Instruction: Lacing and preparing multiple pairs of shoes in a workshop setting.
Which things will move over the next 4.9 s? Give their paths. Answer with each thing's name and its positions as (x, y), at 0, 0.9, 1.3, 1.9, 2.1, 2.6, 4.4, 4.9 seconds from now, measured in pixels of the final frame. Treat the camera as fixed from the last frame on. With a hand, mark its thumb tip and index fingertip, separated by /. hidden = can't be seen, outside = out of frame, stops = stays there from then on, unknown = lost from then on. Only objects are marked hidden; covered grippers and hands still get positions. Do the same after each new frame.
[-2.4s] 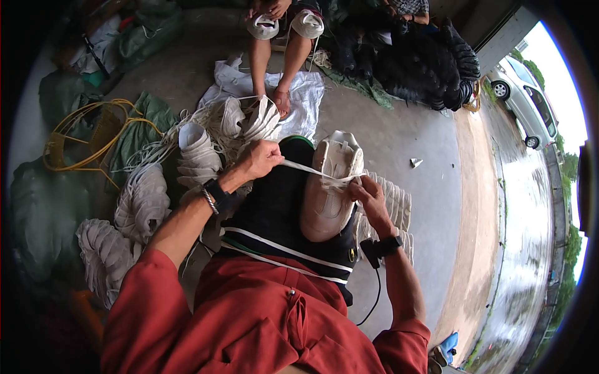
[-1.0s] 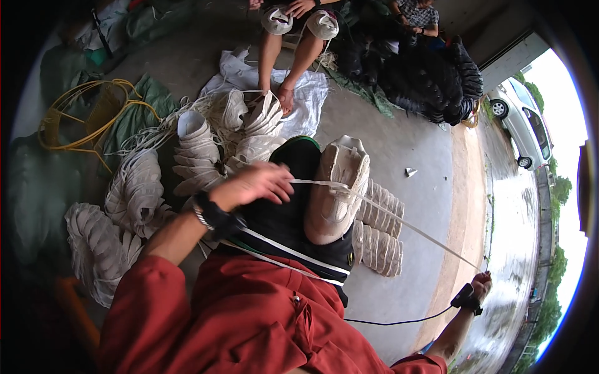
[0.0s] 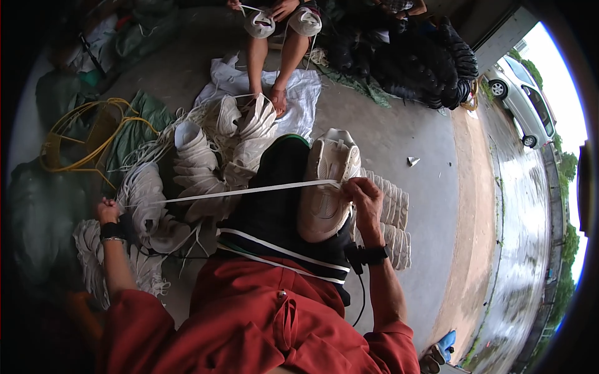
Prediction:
flat white shoelace: (314, 183) (327, 182) (320, 182) (306, 188) (326, 180) (323, 186) (328, 177) (323, 179)
left hand: (103, 200)/(103, 198) (310, 173)/(309, 175) (316, 177)/(309, 174) (308, 171)/(309, 166) (309, 178)/(313, 167) (362, 246)/(362, 248) (129, 159)/(130, 159) (309, 182)/(308, 174)
right hand: (351, 184)/(349, 184) (355, 166)/(357, 160) (322, 175)/(321, 162) (315, 175)/(313, 165) (348, 167)/(348, 162) (352, 181)/(347, 167) (448, 168)/(446, 169) (340, 178)/(341, 170)

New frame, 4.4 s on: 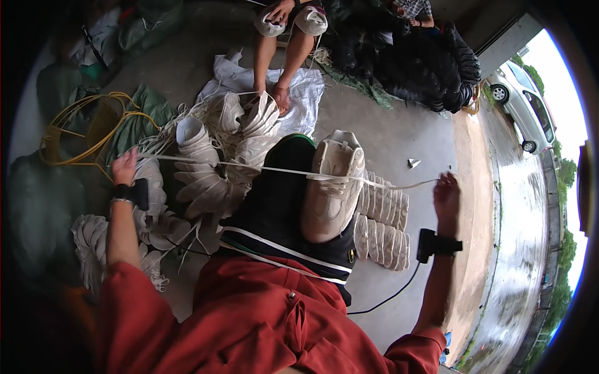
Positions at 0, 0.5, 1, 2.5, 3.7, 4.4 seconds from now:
left hand: (132, 153)/(133, 153) (316, 182)/(314, 174) (324, 172)/(316, 173) (315, 157)/(316, 159) (324, 168)/(322, 169) (320, 162)/(328, 154)
right hand: (450, 173)/(449, 174) (345, 179)/(347, 172) (371, 177)/(377, 177) (493, 271)/(492, 270) (404, 209)/(401, 205) (356, 170)/(357, 158)

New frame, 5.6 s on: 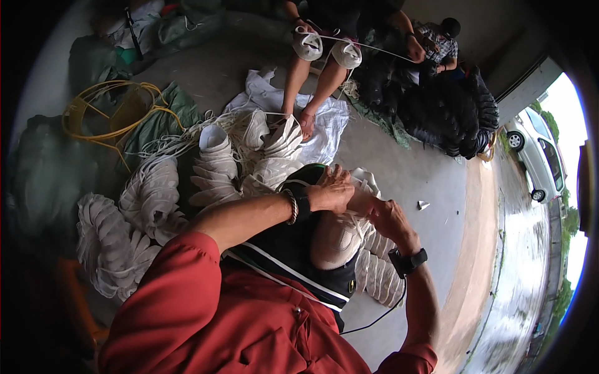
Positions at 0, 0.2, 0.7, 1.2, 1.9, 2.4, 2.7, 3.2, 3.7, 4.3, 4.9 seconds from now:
left hand: (340, 205)/(339, 195) (353, 208)/(350, 198) (364, 208)/(365, 205) (321, 187)/(319, 187) (347, 196)/(345, 194) (342, 201)/(341, 197) (343, 202)/(344, 200) (350, 201)/(346, 197) (336, 193)/(335, 189) (310, 239)/(315, 238) (344, 194)/(344, 193)
right hand: (373, 212)/(371, 207) (373, 212)/(372, 207) (371, 213)/(372, 210) (368, 208)/(369, 205) (369, 203)/(369, 198) (361, 205)/(363, 203) (357, 206)/(358, 205) (363, 207)/(363, 194) (365, 198)/(364, 193) (280, 200)/(278, 189) (368, 199)/(366, 191)

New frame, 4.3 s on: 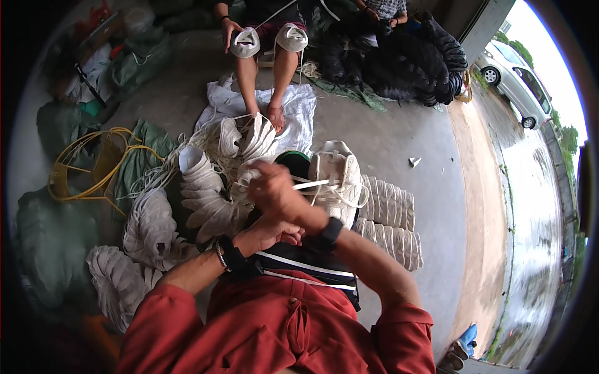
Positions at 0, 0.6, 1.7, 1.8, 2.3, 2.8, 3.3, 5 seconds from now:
left hand: (298, 227)/(303, 225) (319, 173)/(318, 172) (326, 180)/(326, 175) (326, 178)/(325, 174) (312, 181)/(309, 176) (276, 162)/(273, 164) (272, 175)/(280, 167) (304, 167)/(298, 177)
right hand: (256, 197)/(251, 187) (345, 171)/(341, 163) (340, 180)/(340, 172) (341, 180)/(340, 174) (379, 164)/(373, 167) (494, 202)/(495, 207) (417, 193)/(418, 182) (357, 171)/(359, 169)

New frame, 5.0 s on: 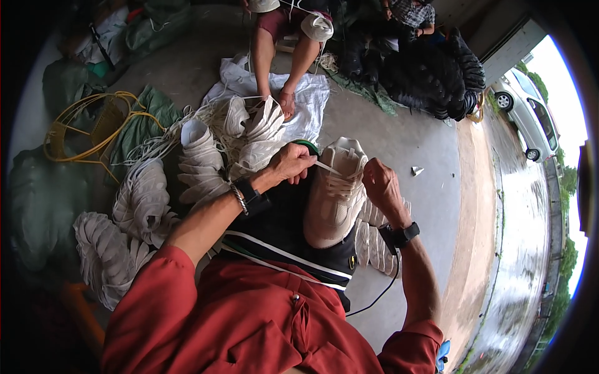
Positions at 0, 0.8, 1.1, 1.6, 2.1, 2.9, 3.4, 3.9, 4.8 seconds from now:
left hand: (315, 158)/(307, 167) (350, 183)/(346, 181) (349, 180)/(348, 175) (330, 166)/(332, 162) (291, 141)/(286, 150) (333, 169)/(327, 166) stops
right hand: (368, 172)/(370, 170) (361, 183)/(361, 181) (357, 181)/(357, 178) (365, 180)/(364, 176) (360, 183)/(357, 181) (353, 173)/(358, 173) (359, 178)/(365, 182) (365, 172)/(367, 173) (359, 172)/(358, 170)

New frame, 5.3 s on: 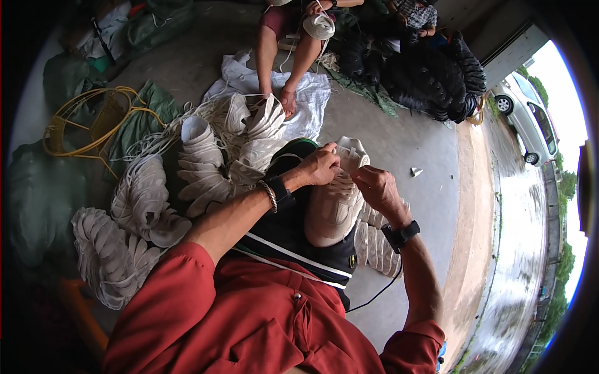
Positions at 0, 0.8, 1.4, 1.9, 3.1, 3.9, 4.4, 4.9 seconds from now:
flat white shoelace: (343, 182) (347, 182) (347, 181) (341, 180) (341, 184) (338, 187) (353, 185) (354, 190)
left hand: (338, 170)/(334, 168) (333, 169)/(328, 167) (310, 168)/(310, 179) (226, 144)/(229, 146) (324, 170)/(321, 171) (323, 170)/(321, 167) (354, 172)/(352, 175) (360, 171)/(355, 173)
right hand: (357, 180)/(357, 175) (372, 175)/(377, 183) (468, 249)/(471, 242) (417, 228)/(417, 226) (358, 164)/(357, 161) (338, 171)/(338, 168) (369, 180)/(367, 167) (365, 176)/(356, 169)

